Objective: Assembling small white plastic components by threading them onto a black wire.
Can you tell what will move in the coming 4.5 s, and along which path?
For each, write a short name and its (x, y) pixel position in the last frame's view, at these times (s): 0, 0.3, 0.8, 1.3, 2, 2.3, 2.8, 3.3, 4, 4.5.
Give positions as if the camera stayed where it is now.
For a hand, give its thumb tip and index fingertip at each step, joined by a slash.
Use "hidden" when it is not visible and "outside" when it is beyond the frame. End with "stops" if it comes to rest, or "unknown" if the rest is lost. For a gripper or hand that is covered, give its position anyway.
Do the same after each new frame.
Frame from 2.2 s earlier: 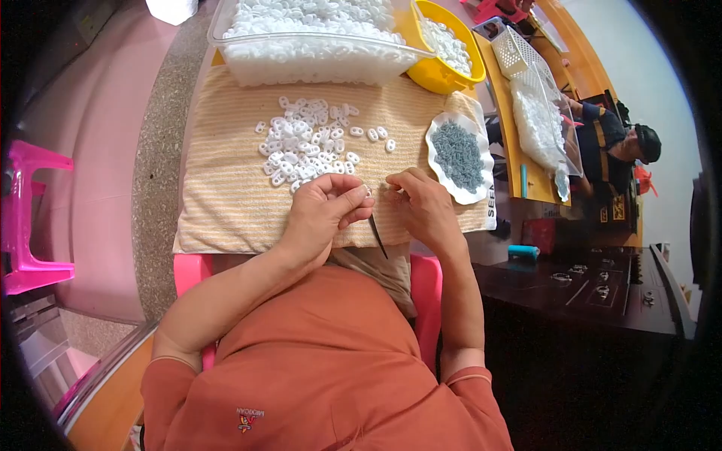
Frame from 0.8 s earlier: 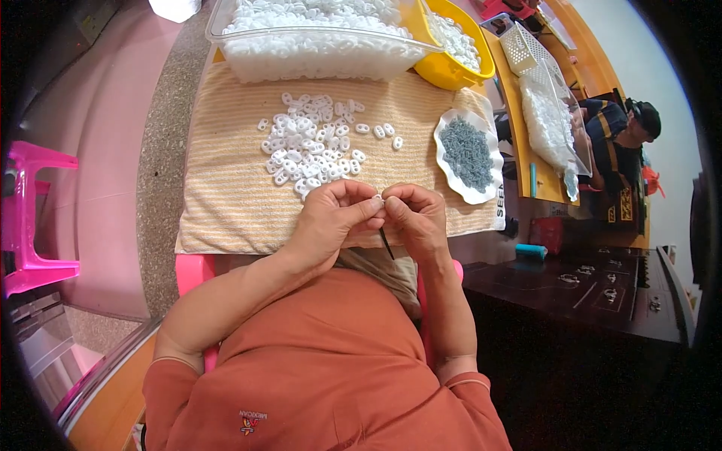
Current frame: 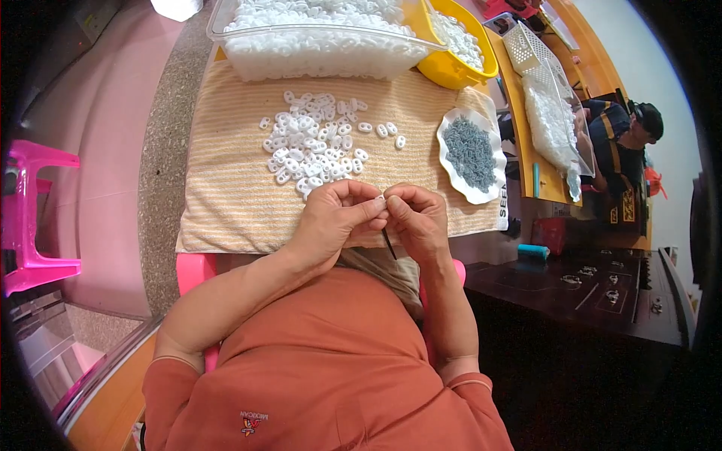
white oval two-hole plastic shell: (381, 131) (381, 131) (381, 131) (381, 131) (381, 131) (381, 131) (378, 136) hidden hidden (389, 170)
right hand: (393, 199)/(387, 196) (393, 199)/(388, 197) (394, 198)/(387, 197) (387, 200)/(383, 201) (401, 187)/(398, 183) (402, 150)/(400, 143) (386, 140)/(388, 133) (394, 158)/(392, 150) (395, 170)/(396, 163) (398, 178)/(395, 165)

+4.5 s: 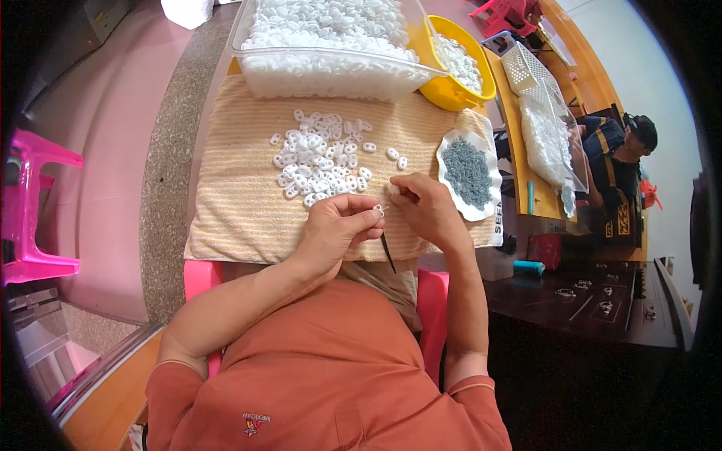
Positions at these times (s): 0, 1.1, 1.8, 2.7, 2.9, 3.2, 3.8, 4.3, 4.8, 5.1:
white oval two-hole plastic shell: (391, 188) (392, 207) (396, 208) (393, 209) stops
right hand: (399, 196)/(396, 183) (396, 216)/(389, 197) (398, 216)/(392, 198) (397, 220)/(389, 201) stops

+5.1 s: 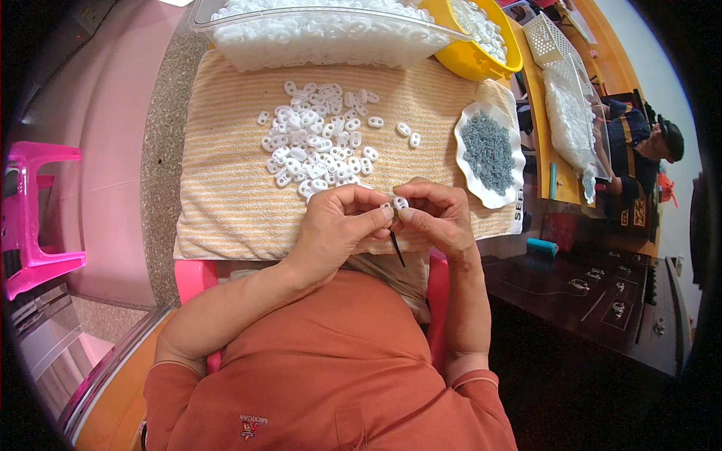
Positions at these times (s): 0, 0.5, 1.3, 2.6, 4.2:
right hand: (404, 214)/(396, 192) (402, 216)/(393, 194) (399, 218)/(390, 195) (407, 218)/(396, 196) (396, 227)/(394, 204)

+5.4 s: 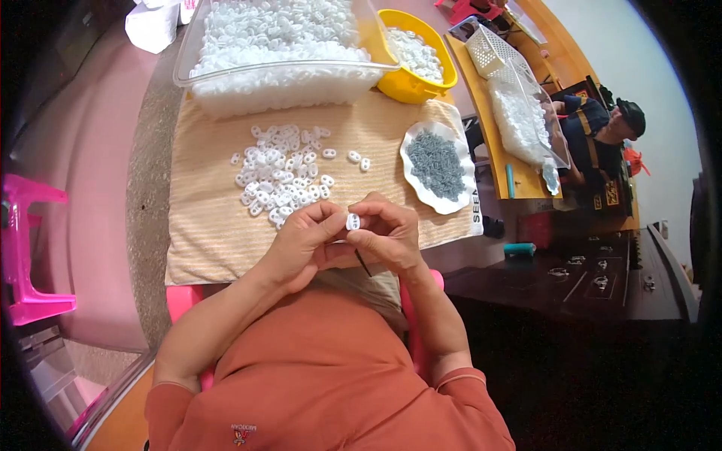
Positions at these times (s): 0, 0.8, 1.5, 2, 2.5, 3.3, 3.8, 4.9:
white oval two-hole plastic shell: (353, 222) (359, 218) (495, 151) hidden hidden hidden hidden hidden
left hand: (341, 213)/(346, 219) (342, 215)/(345, 221) (346, 218)/(346, 221) (345, 220)/(347, 223) (349, 222)/(349, 225) (353, 223)/(352, 224) (351, 222)/(352, 225) (345, 220)/(342, 215)
right hand: (352, 237)/(351, 212) (356, 233)/(356, 209) (481, 152)/(501, 139) (442, 95)/(449, 84) (372, 167)/(373, 153) (327, 149)/(327, 144) (328, 155)/(327, 148) (403, 208)/(405, 196)

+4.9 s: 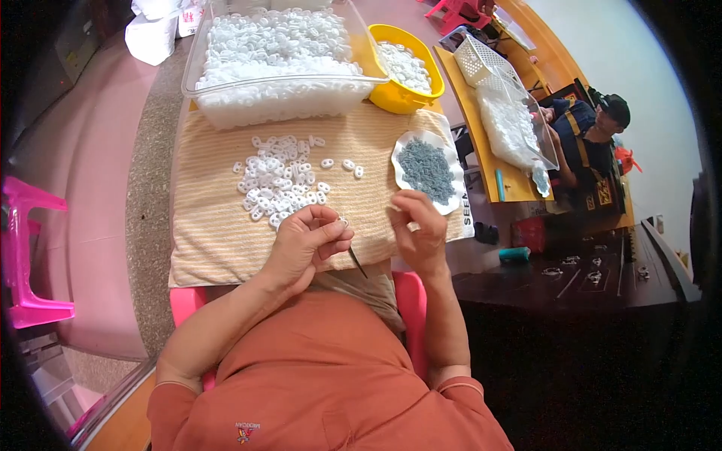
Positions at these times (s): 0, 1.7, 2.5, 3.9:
right hand: (394, 211)/(395, 199) (415, 198)/(419, 190) (415, 204)/(419, 200) (360, 227)/(355, 229)

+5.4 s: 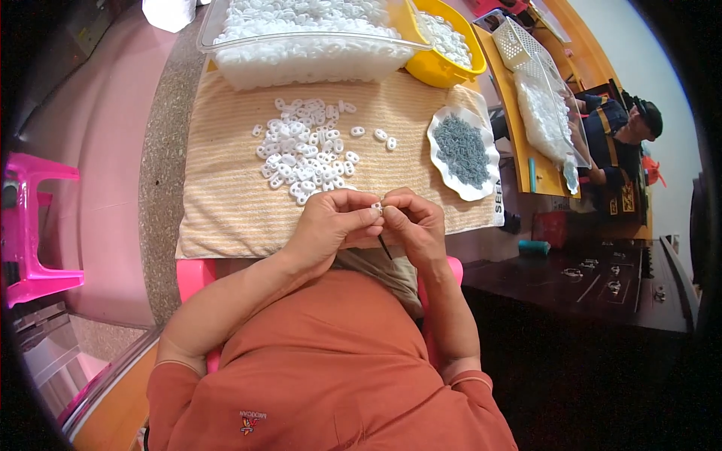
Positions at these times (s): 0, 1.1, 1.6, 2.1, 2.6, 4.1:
white oval two-hole plastic shell: (391, 144) (391, 144) (391, 144) (394, 144) (392, 156) (389, 167)
right hand: (387, 208)/(384, 210) (390, 207)/(385, 211) (403, 190)/(395, 189) (396, 148)/(398, 141) (392, 155)/(393, 151) (397, 171)/(399, 161)

